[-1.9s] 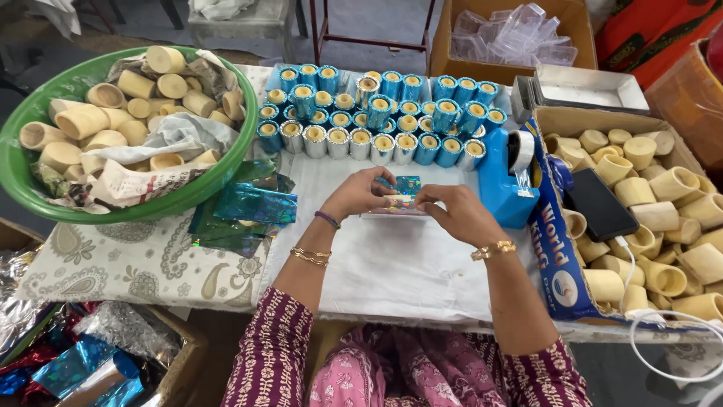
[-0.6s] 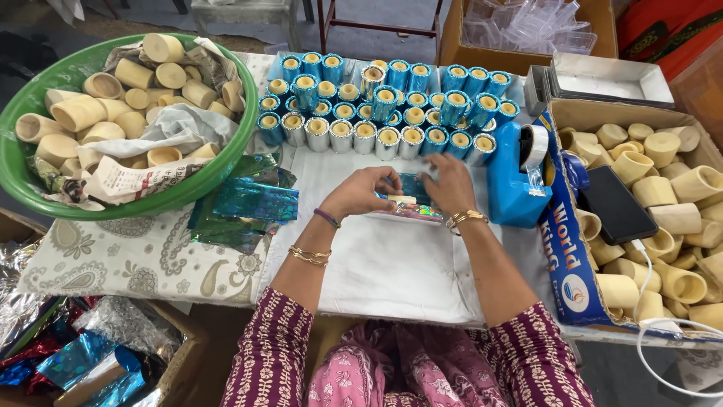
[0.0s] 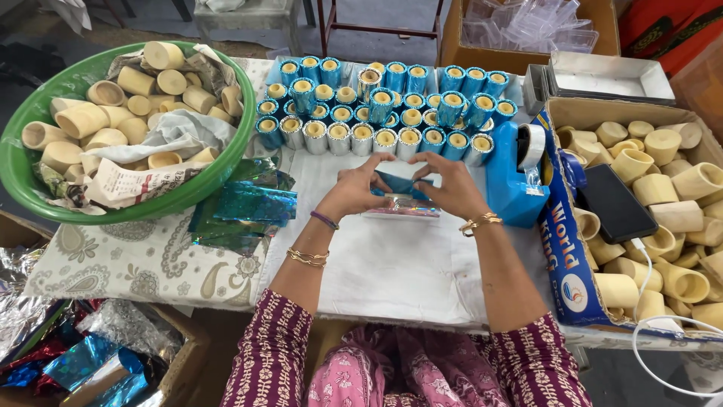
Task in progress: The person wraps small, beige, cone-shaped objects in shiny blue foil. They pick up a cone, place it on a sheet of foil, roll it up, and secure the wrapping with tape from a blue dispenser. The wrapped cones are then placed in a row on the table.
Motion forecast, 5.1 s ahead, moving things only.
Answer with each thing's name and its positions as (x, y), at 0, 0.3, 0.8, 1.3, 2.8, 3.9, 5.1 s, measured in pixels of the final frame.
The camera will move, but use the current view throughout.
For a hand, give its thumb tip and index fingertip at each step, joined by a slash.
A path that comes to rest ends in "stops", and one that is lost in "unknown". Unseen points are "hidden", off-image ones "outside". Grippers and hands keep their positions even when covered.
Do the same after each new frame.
shiny silver-blue foil-wrapped cylinder: (404, 205) (401, 205) (403, 200) (406, 198) (409, 198) (397, 199) (400, 171)
left hand: (392, 206)/(393, 162) (390, 208)/(395, 173) (392, 203)/(393, 195) (400, 204)/(400, 196) (396, 200)/(393, 201) (398, 199)/(404, 177) (385, 155)/(365, 113)
right hand: (417, 186)/(413, 163) (412, 206)/(403, 188) (409, 212)/(404, 197) (415, 206)/(406, 197) (547, 195)/(568, 177) (401, 190)/(416, 165) (408, 194)/(415, 166)

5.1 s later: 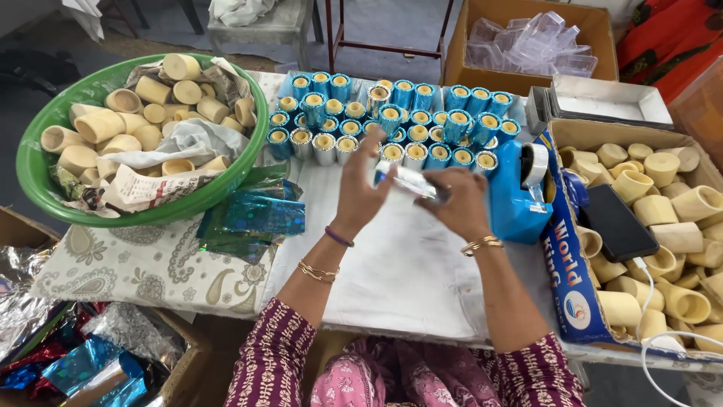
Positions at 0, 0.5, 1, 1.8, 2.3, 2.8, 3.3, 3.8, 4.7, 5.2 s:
shiny silver-blue foil-wrapped cylinder: (409, 182) (432, 183) (407, 179) (398, 176) (400, 176) (407, 184) (405, 182) (405, 190) (411, 189) (416, 181)
left hand: (396, 167)/(377, 126) (428, 208)/(425, 158) (400, 175)/(412, 163) (399, 170)/(412, 163) (380, 165)/(390, 148) (401, 177)/(407, 159) (396, 172)/(401, 163) (399, 176)/(405, 172) (414, 201)/(416, 177) (420, 201)/(423, 182)
right hand: (415, 206)/(422, 179) (419, 204)/(438, 160) (404, 200)/(430, 184) (407, 200)/(403, 189) (408, 201)/(406, 177) (410, 208)/(411, 182) (409, 205)/(414, 174) (408, 212)/(403, 186) (413, 206)/(416, 169) (420, 198)/(423, 174)

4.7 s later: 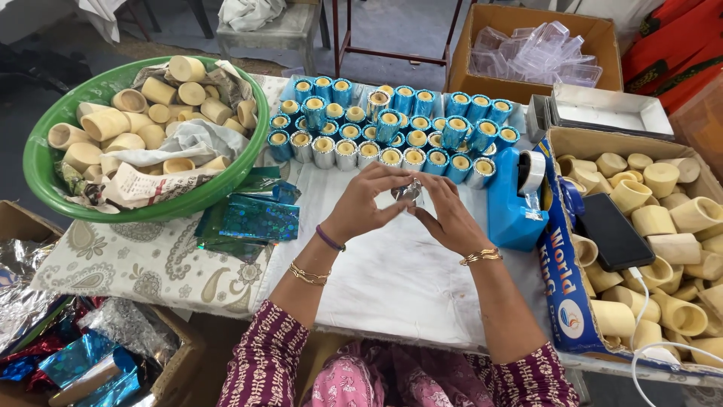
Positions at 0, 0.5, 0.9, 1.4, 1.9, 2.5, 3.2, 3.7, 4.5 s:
left hand: (411, 206)/(413, 181) (417, 206)/(421, 186) (377, 161)/(408, 161) (403, 193)/(409, 161) (406, 193)/(403, 188) (418, 203)/(418, 171) (409, 198)/(400, 164) (408, 200)/(405, 173) (409, 203)/(405, 173)
right hand: (411, 210)/(414, 173) (418, 203)/(421, 178) (411, 211)/(413, 191) (413, 210)/(410, 199) (411, 209)/(408, 194) (415, 204)/(421, 177) (549, 197)/(555, 201) (538, 203)/(544, 206) (515, 226)/(528, 209)

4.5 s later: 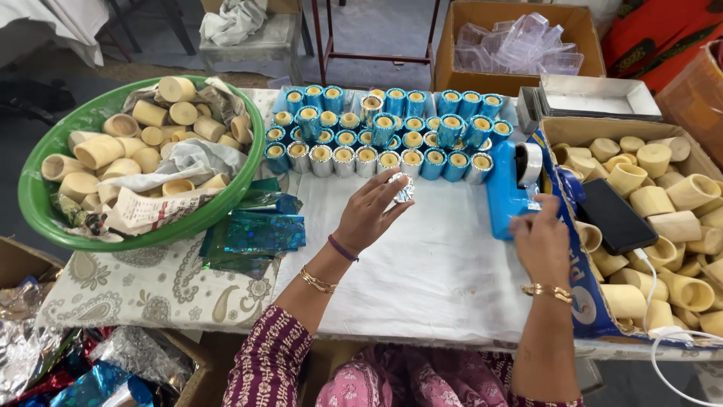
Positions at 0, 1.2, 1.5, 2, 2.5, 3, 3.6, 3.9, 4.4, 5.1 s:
shiny silver-blue foil-wrapped cylinder: (401, 189) (403, 192) (412, 199) (423, 212) (414, 203) (392, 202) (402, 190) (399, 196) (397, 196) (397, 203)
left hand: (412, 204)/(408, 176) (411, 206)/(409, 185) (418, 214)/(415, 192) (430, 227)/(427, 220) (424, 220)/(397, 196) (379, 178)/(375, 170) (402, 204)/(395, 185) (396, 199)/(396, 189) (395, 194)/(385, 183) (394, 194)/(398, 190)
right hand: (518, 217)/(529, 200) (407, 196)/(435, 165) (420, 193)/(420, 161) (424, 200)/(418, 176) (418, 197)/(415, 162) (395, 232)/(397, 175) (396, 207)/(413, 192) (402, 215)/(410, 198) (402, 202)/(411, 196) (404, 197)/(402, 195)

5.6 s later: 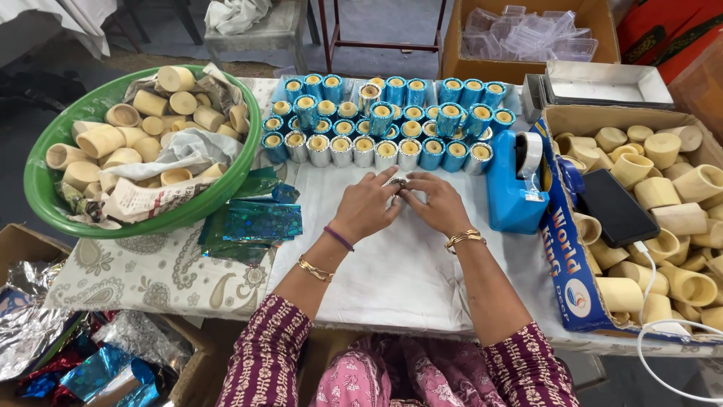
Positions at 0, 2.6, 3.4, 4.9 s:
left hand: (395, 201)/(397, 190) (414, 198)/(412, 191) (416, 194)/(403, 158) (402, 181)/(410, 175)
right hand: (405, 193)/(402, 185) (702, 308)/(705, 300) unknown

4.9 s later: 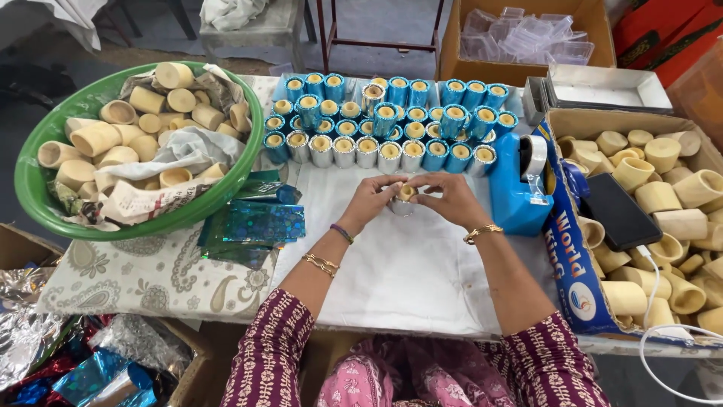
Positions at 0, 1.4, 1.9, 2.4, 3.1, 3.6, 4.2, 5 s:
shiny silver-blue foil-wrapped cylinder: (403, 200) (407, 196) (403, 184) (428, 131) stops
small beige cone insert: (407, 192) (409, 190) (403, 180) (428, 125) (434, 123) stops
left hand: (400, 186)/(408, 180) (402, 182)/(407, 181) (410, 200)/(399, 172) (436, 146)/(421, 119) (279, 106)/(268, 90) (164, 143)/(140, 137) (159, 161)/(132, 143) (392, 197)/(391, 175)
right hand: (411, 200)/(406, 183) (410, 202)/(410, 175) (430, 197)/(429, 189) (427, 221)/(436, 211) (426, 218)/(435, 209) (423, 210)/(435, 206) (423, 209)/(435, 205) (410, 200)/(411, 175)

